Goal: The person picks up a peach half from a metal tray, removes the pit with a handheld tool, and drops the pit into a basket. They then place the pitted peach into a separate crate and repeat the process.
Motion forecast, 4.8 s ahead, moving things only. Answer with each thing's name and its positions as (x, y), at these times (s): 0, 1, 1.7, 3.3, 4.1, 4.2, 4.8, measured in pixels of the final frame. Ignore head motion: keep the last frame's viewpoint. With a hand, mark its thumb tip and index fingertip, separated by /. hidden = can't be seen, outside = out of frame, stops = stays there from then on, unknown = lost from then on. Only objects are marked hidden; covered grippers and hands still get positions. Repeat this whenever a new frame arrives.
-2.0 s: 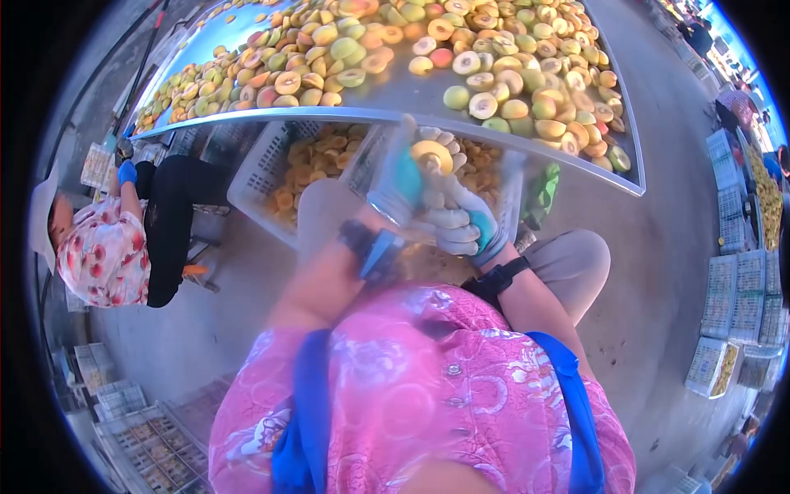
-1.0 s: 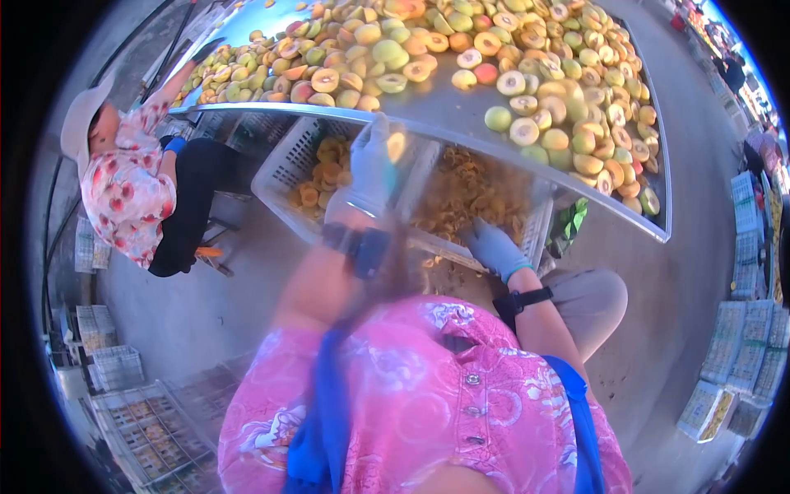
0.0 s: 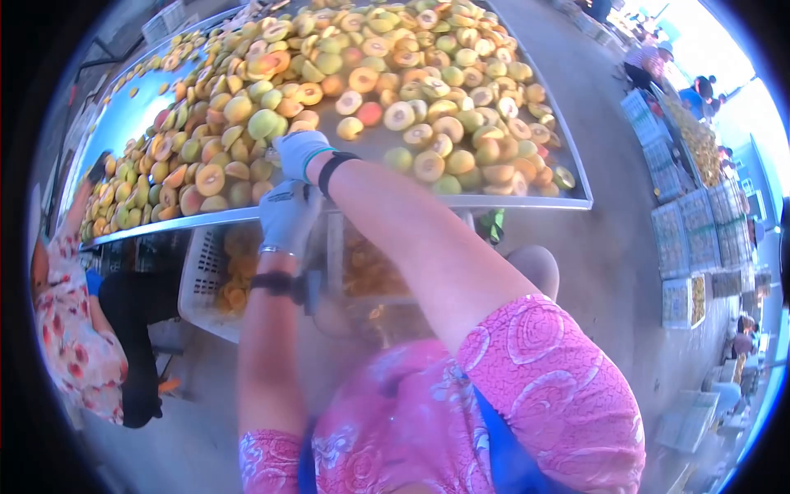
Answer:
right hand: (285, 161)/(285, 152) (466, 172)/(470, 161) (523, 174)/(525, 172) (549, 164)/(552, 155) (529, 172)/(525, 159) (525, 168)/(521, 154) (465, 120)/(469, 113)

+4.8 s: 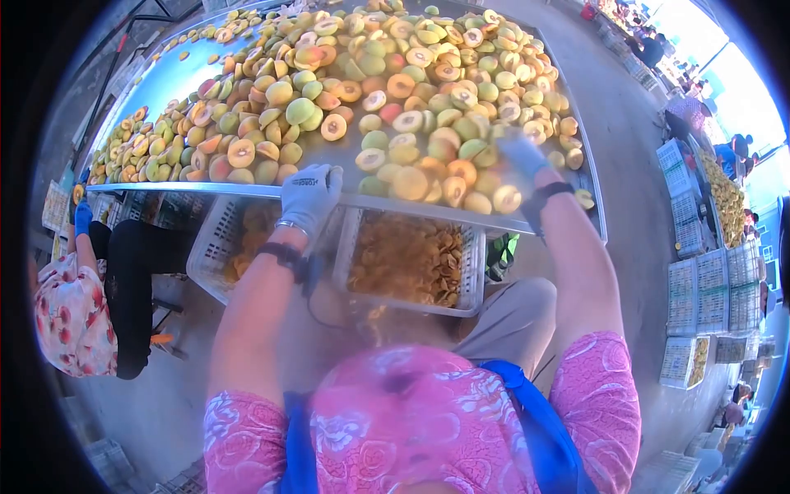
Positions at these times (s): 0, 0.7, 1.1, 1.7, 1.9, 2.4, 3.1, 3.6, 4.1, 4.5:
metal pitting tool: hidden hidden (429, 259) (405, 262) (400, 262) (392, 266) (401, 264) (410, 266) (409, 271) (408, 277)
yellow peach half: hidden hidden hidden (358, 218) (370, 235) (380, 252) (392, 245) (409, 251) (410, 270) (358, 248)
left hand: (337, 171)/(330, 178) (377, 188)/(354, 167) (366, 188)/(341, 163) (356, 219)/(359, 201) (351, 228)/(373, 213) (365, 240)/(386, 227) (377, 233)/(393, 225) (386, 212)/(417, 234) (402, 224)/(417, 261) (322, 218)/(355, 227)
right hand: (493, 141)/(498, 135) (458, 215)/(451, 202) (413, 278)/(405, 265) (398, 282)/(396, 280) (391, 278)/(389, 278) (387, 282)/(379, 277) (403, 268)/(387, 279) (413, 274)/(396, 284) (415, 283)/(408, 310) (421, 274)/(417, 305)

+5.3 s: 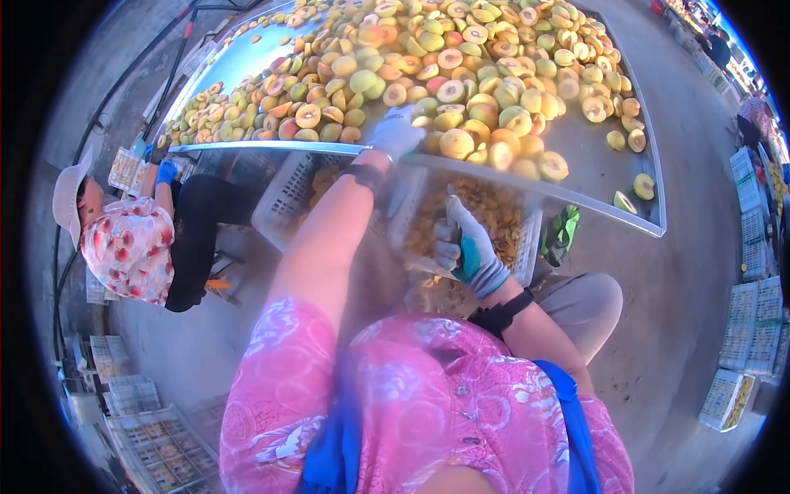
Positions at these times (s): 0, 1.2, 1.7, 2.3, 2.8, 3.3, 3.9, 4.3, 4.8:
metal pitting tool: (452, 198) (452, 199) (445, 211) (454, 209) (461, 206) (469, 200) (458, 187) (461, 189) (476, 193)
yellow-green peach half: (421, 122) (443, 186) (444, 194) (439, 208) hidden hidden hidden hidden hidden
large yellow peach half: (457, 143) (457, 143) (457, 143) (457, 143) (457, 143) (453, 141) (438, 151) (443, 173) (457, 184)
left hand: (425, 130)/(414, 107) (437, 166)/(454, 169) (427, 155)/(454, 181) (429, 165)/(449, 203) (400, 156)/(395, 137) (459, 150)/(452, 122) (407, 145)/(436, 137) (424, 154)/(447, 151) (444, 180)/(462, 167)
right hand: (458, 201)/(443, 213) (451, 204)/(441, 203) (446, 217)/(433, 226) (448, 224)/(438, 248) (475, 210)/(459, 228) (482, 203)/(463, 222) (466, 199)/(448, 211) (461, 204)/(449, 216) (457, 202)/(460, 187)

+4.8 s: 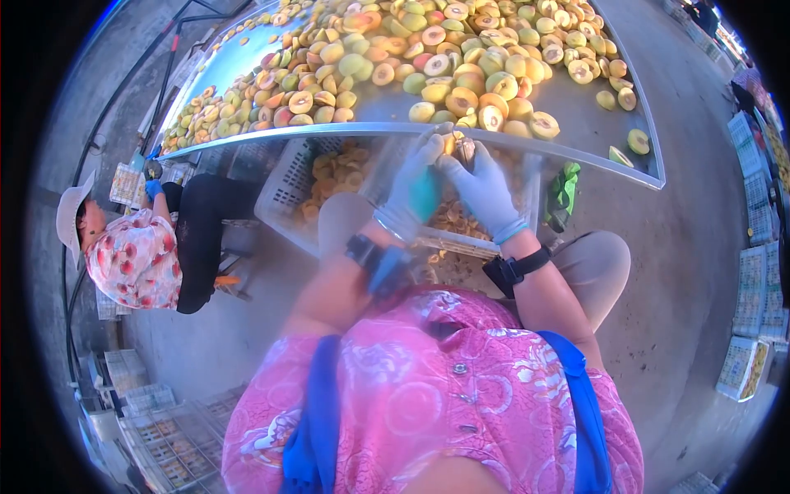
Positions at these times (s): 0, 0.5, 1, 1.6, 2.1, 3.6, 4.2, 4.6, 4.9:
metal pitting tool: (465, 151) (463, 155) (444, 162) (446, 167) (438, 174) hidden hidden hidden (407, 154)
large yellow peach half: (447, 144) (437, 143) (436, 151) (441, 157) (436, 161) hidden hidden hidden hidden
yellow-orange peach half: (422, 112) (422, 112) (422, 112) (422, 112) (422, 112) hidden hidden (368, 100) (375, 129)
left hand: (432, 139)/(449, 128) (414, 130)/(441, 128) (411, 130)/(442, 130) (419, 129)/(446, 141) (416, 125)/(446, 141) (332, 136)/(339, 134) (422, 116)/(413, 103) (366, 99)/(375, 88) (357, 123)/(376, 111)
right hand: (447, 159)/(450, 147) (457, 165)/(452, 158) (443, 172)/(437, 174) (443, 178)/(433, 188) (439, 181)/(424, 199) (457, 186)/(456, 204) (422, 179)/(413, 194) (412, 174)/(406, 191) (409, 156)/(410, 171)

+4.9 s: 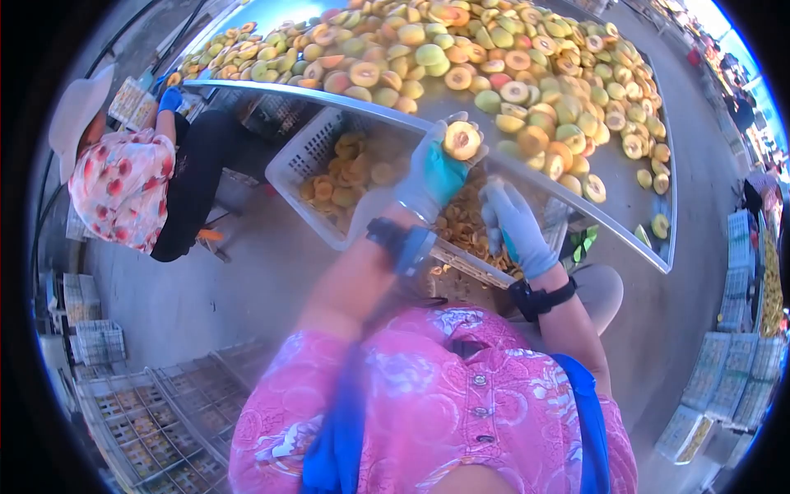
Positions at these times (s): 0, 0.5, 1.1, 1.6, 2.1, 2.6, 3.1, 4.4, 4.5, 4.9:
metal pitting tool: (491, 180) (510, 172) (508, 195) (517, 217) (540, 207) (559, 201) (550, 191) (522, 203) stops
yellow-orange peach half: (462, 140) (501, 164) (511, 185) (517, 197) hidden hidden hidden hidden hidden hidden
yellow-green peach half: hidden (519, 150) (519, 150) (519, 150) (519, 150) (513, 144) (521, 149) (523, 191) stops
left hand: (442, 124)/(464, 119) (491, 145)/(510, 143) (510, 140)/(523, 181) (515, 149)/(533, 191) (454, 115)/(445, 109) (520, 152)/(509, 130) (522, 146)/(526, 138) (527, 163)/(531, 185) (527, 163)/(537, 184) (531, 171)/(534, 179)
right hand: (496, 183)/(485, 197) (511, 180)/(500, 192) (510, 207)/(492, 216) (527, 217)/(516, 241) (548, 217)/(539, 235) (568, 211)/(554, 229) (556, 203)/(535, 213) (520, 212)/(508, 217) (526, 210)/(506, 219) (527, 211)/(506, 214)

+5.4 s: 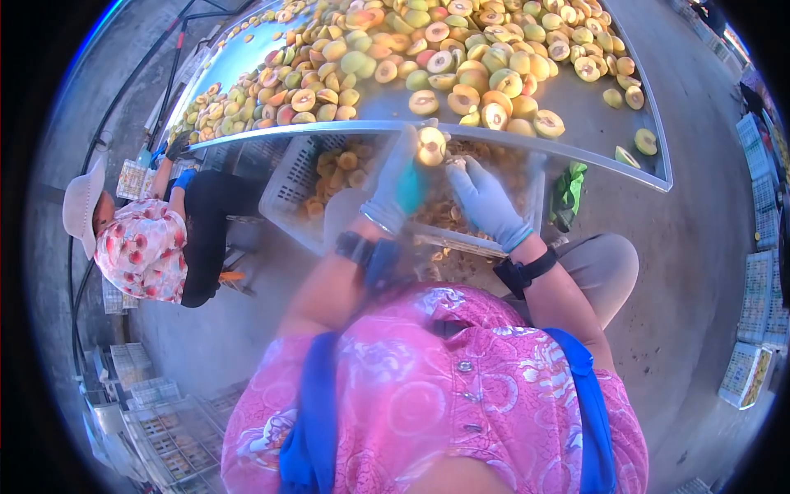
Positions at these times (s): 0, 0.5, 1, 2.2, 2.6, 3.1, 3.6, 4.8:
metal pitting tool: (456, 163) (447, 173) (444, 172) (449, 169) (454, 160) (469, 142) (460, 152) (438, 189)
yellow-green peach half: (430, 146) (440, 161) (443, 160) (380, 153) hidden hidden hidden hidden
yellow peach half: (423, 103) (423, 103) (423, 103) (423, 103) (423, 103) (418, 112) (439, 148) (430, 184)
left hand: (404, 128)/(435, 128) (420, 132)/(454, 153) (423, 127)/(453, 142) (357, 126)/(388, 130) (417, 104)/(396, 88) (418, 101)/(431, 97) (432, 123)/(455, 124) (430, 130)/(453, 173)
right hand: (452, 171)/(450, 171) (445, 183)/(448, 170) (447, 176)/(438, 185) (463, 175)/(454, 196) (471, 165)/(454, 182) (478, 150)/(462, 170) (461, 158)/(453, 171) (445, 191)/(436, 214)

